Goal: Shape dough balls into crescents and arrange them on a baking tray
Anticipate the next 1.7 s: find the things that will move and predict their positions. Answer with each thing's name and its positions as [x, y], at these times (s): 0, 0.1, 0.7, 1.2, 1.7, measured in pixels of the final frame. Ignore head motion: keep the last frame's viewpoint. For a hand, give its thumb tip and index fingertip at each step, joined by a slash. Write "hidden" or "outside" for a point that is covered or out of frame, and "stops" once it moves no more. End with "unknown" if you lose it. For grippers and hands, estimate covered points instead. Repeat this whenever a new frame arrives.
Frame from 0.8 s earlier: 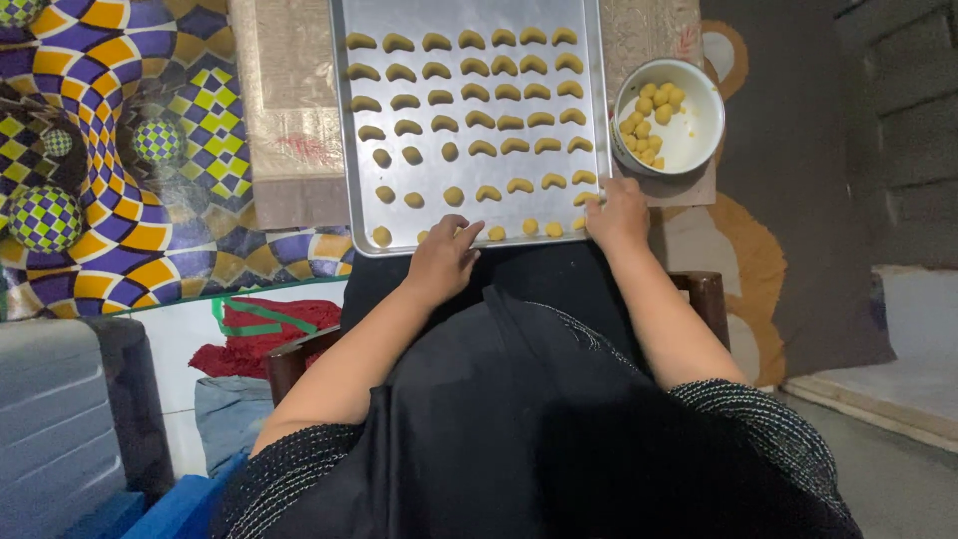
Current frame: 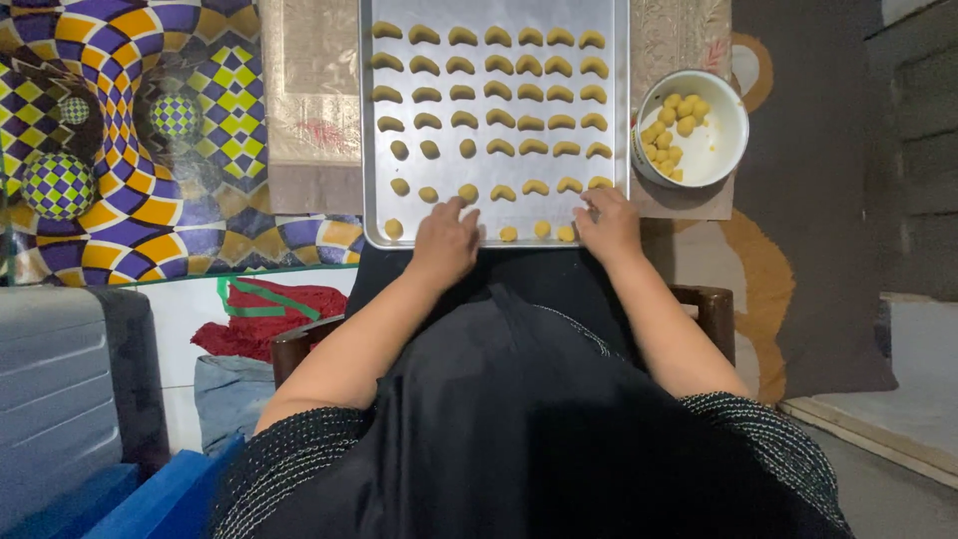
left hand: [478, 231]/[476, 211] [462, 213]/[464, 194] stops
right hand: [576, 210]/[580, 196] [565, 212]/[569, 196] [496, 203]/[503, 192] [523, 207]/[531, 181] [529, 201]/[537, 187]

